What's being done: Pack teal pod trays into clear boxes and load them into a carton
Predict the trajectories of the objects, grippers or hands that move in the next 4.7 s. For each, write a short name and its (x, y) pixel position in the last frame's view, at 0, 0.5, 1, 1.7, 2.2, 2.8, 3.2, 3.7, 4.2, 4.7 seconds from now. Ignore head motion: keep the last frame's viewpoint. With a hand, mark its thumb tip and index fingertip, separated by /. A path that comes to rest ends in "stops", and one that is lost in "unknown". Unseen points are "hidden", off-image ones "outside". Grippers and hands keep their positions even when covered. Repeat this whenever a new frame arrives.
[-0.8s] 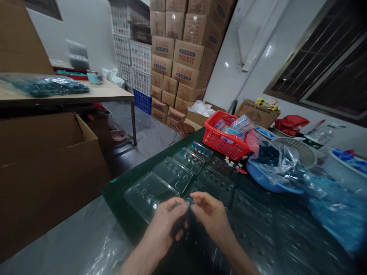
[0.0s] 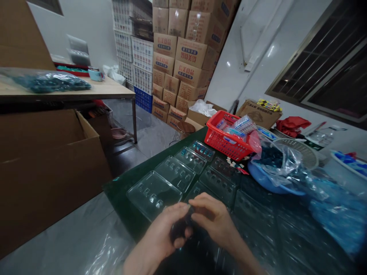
small teal pod: (190, 209) (191, 188) (188, 151) (188, 155) stops
small teal pod: hidden hidden hidden hidden (192, 202) (193, 211) (198, 212) (198, 221) (195, 211) (193, 153)
handful of dark teal pods: (179, 228) (168, 217) (164, 209) (163, 205) (180, 221) (179, 214) (186, 226) (185, 238) (182, 231) (169, 213)
left hand: (189, 206)/(190, 212) (175, 196)/(181, 198) (168, 187)/(171, 199) (166, 183)/(169, 192) (188, 201)/(187, 201) (193, 208)/(190, 213) (200, 214)/(199, 212) (196, 214)/(196, 226) (191, 205)/(193, 222) (173, 193)/(179, 191)
right hand: (194, 216)/(189, 205) (193, 190)/(192, 187) (187, 150)/(189, 150) (179, 177)/(177, 165) (197, 200)/(188, 202) (201, 214)/(195, 215) (202, 215)/(203, 218) (202, 220)/(202, 223) (200, 215)/(198, 213) (194, 154)/(193, 153)

